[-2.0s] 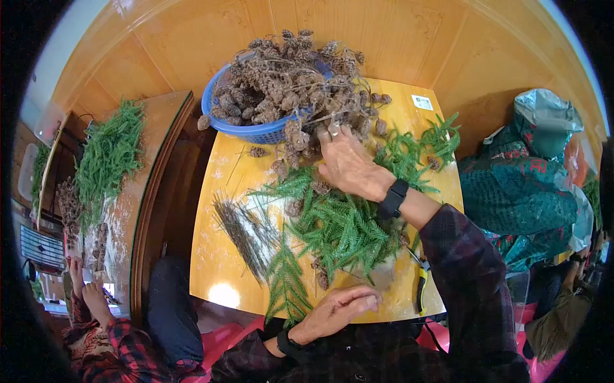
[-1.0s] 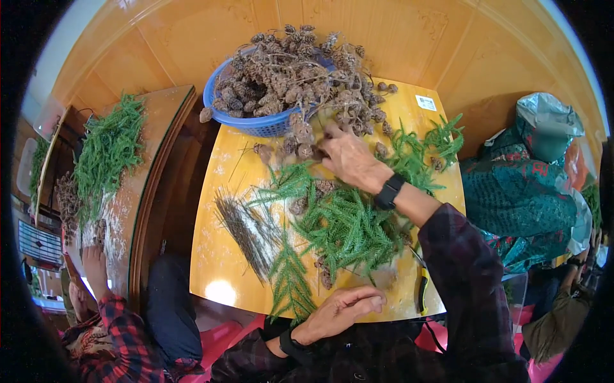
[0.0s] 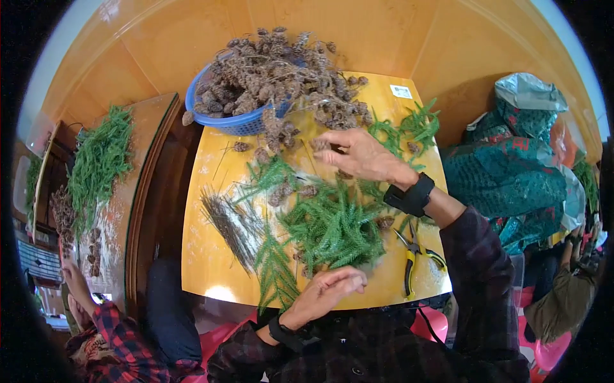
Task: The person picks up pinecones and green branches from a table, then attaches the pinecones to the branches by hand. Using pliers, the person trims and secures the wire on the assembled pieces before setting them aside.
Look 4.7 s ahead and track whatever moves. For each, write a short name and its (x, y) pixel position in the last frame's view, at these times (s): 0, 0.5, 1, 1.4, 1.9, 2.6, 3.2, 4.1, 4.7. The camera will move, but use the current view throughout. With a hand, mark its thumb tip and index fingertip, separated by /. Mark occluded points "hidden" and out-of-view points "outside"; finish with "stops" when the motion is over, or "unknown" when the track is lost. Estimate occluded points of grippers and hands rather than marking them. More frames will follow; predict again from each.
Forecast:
brown pinecone: (319, 146) (354, 150) (361, 238) (382, 270) (380, 276) hidden hidden hidden (426, 303)
small green fir sprig: hidden hidden (424, 207) (424, 207) (424, 207) (424, 207) (424, 207) (428, 207) (414, 184)
left hand: (358, 280)/(364, 283) (357, 282)/(367, 285) (364, 269)/(380, 261) (355, 276)/(357, 272) (350, 276)/(353, 269) (339, 291)/(336, 288) (342, 310)/(346, 303) (416, 226)/(431, 212) (410, 202)/(410, 195)
right hand: (320, 158)/(318, 149) (361, 147)/(335, 171) (373, 245)/(337, 235) (382, 267)/(366, 257) (366, 282)/(360, 274) (351, 304)/(353, 299) (346, 313)/(345, 310) (442, 306)/(429, 299) (438, 288)/(420, 285)

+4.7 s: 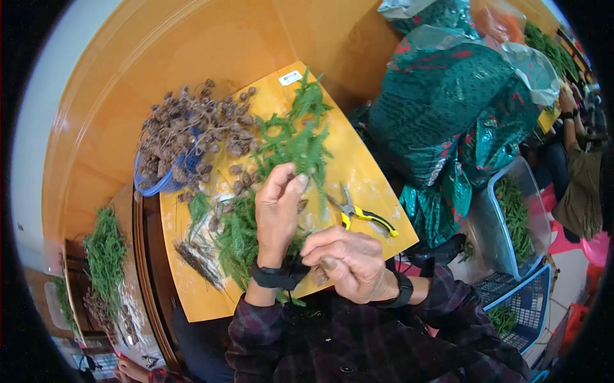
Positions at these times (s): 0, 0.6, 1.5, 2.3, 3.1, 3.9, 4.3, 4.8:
brown pinecone: (321, 276) (326, 246) (325, 252) (323, 254) (320, 261) (321, 260) (320, 264) (315, 263)
small green fir sprig: (309, 158) (301, 225) (305, 231) (296, 229) (298, 233) (299, 237) (301, 238) (301, 241)
left hand: (301, 178)/(301, 171) (282, 247)/(284, 233) (289, 241)/(282, 217) (274, 237)/(279, 219) (283, 232)/(283, 220) (258, 226)/(286, 228) (289, 242)/(296, 236) (280, 240)/(290, 238)
right hand: (322, 256)/(311, 257) (324, 217)/(318, 237) (324, 227)/(319, 236) (321, 223)/(316, 237) (314, 238)/(314, 250) (316, 234)/(317, 250) (314, 241)/(315, 253) (311, 244)/(314, 252)

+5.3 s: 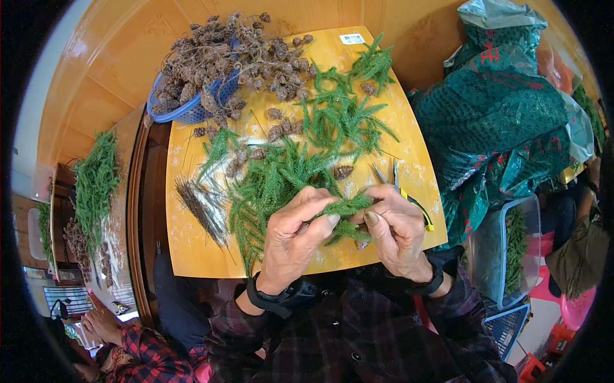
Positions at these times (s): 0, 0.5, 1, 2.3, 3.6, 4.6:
brown pinecone: (362, 241) (355, 235) (360, 229) (362, 238) (355, 241) (350, 267)
small green fir sprig: (345, 211) (340, 207) (342, 210) (342, 210) (345, 216) (353, 255)
left hand: (334, 222)/(337, 202) (335, 215)/(336, 197) (333, 214)/(335, 201) (335, 217)/(334, 203) (339, 229)/(343, 213) (341, 258)/(349, 247)
right hand: (368, 214)/(359, 220) (358, 224)/(353, 217) (362, 219)/(356, 214) (358, 220)/(362, 215) (353, 229)/(357, 222) (349, 236)/(354, 235)

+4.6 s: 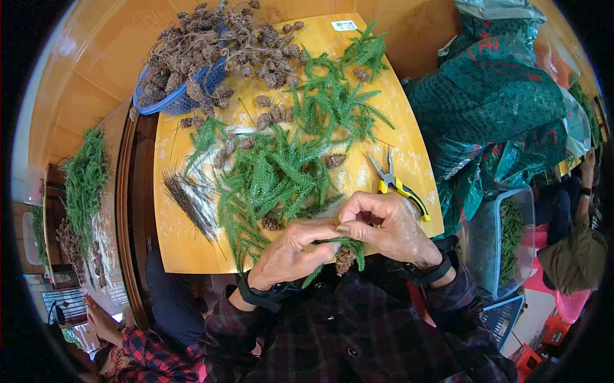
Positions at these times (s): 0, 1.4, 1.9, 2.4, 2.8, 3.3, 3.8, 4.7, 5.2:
brown pinecone: (344, 259) (336, 252) (335, 259) (332, 263) (334, 261) (333, 262) (336, 270) (334, 273) (340, 267)
small green fir sprig: (347, 247) (350, 247) (348, 259) (348, 268) (347, 263) (348, 268) (349, 274) (350, 279) (351, 272)
left hand: (335, 250)/(343, 239) (339, 245)/(340, 241) (336, 248)/(340, 250) (334, 247)/(343, 249) (338, 254)/(347, 246) (335, 254)/(344, 248) (341, 259)/(347, 254) (335, 257)/(345, 260) (345, 253)/(347, 261)
right hand: (342, 227)/(348, 226) (341, 232)/(344, 227) (342, 242)/(347, 233) (338, 250)/(340, 238) (344, 252)/(341, 236) (341, 233)/(341, 223) (346, 251)/(361, 240) (345, 249)/(370, 240) (343, 233)/(360, 231)

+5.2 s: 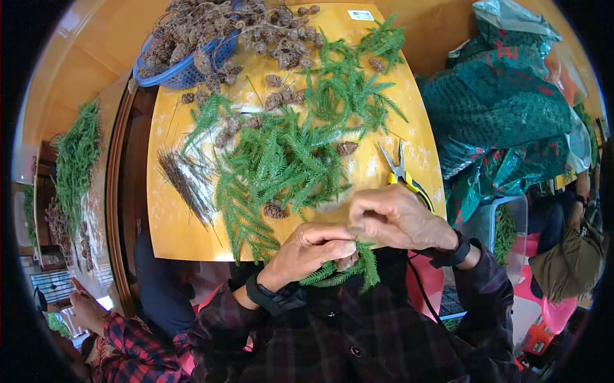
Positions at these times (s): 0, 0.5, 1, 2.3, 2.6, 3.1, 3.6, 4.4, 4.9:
brown pinecone: (346, 260) (345, 248) (349, 250) (337, 240) (338, 241) (339, 241) (339, 240) (340, 237) hidden
small green fir sprig: (358, 266) (357, 253) (359, 250) (351, 247) (351, 248) (351, 249) (351, 248) (348, 245) (345, 250)
yellow-handled pliers: (399, 174) (399, 174) (394, 173) (385, 221) (387, 222) (387, 222) (386, 222) (391, 230) (389, 240)
left hand: (353, 246)/(353, 255) (345, 237)/(350, 235) (348, 236)/(351, 241) (331, 224)/(338, 224) (333, 225)/(341, 226) (334, 225)/(341, 230) (335, 225)/(340, 229) (342, 230)/(342, 221) (342, 235)/(341, 224)
right hand: (353, 225)/(369, 224) (350, 218)/(356, 220) (382, 225)/(395, 171) (389, 232)/(403, 217) (388, 233)/(404, 217) (392, 232)/(406, 219) (386, 236)/(401, 218) (398, 243)/(406, 224) (396, 261)/(381, 250)

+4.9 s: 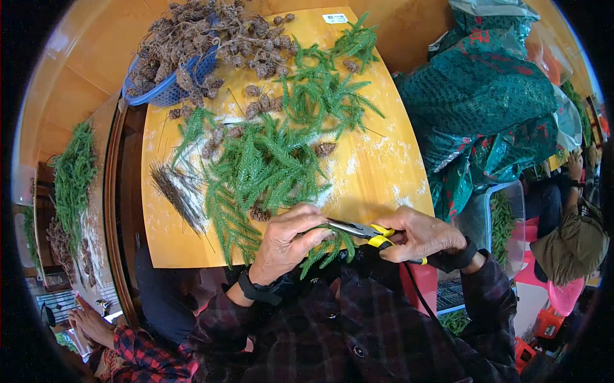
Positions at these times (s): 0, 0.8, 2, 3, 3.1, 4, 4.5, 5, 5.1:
small green fir sprig: (331, 247) (330, 249) (364, 192) hidden hidden hidden hidden hidden hidden
yellow-handled pliers: (373, 235) (371, 237) (385, 175) stops
green fir branch: hidden (304, 171) (304, 171) (291, 168) (291, 168) (314, 114) stops
left hand: (327, 233)/(325, 222) (324, 237)/(325, 225) (302, 216)/(308, 197) (333, 246)/(341, 242) (334, 246)/(342, 242) (325, 244)/(332, 238) (189, 144)/(194, 137) (255, 109)/(250, 106) (257, 112)/(250, 109)
right hand: (383, 255)/(367, 245) (384, 256)/(373, 245) (384, 205)/(389, 194) (310, 179)/(309, 156) (307, 178)/(306, 156) (323, 134)/(322, 131) (308, 186)/(303, 156) (302, 199)/(295, 178) (298, 199)/(294, 179)

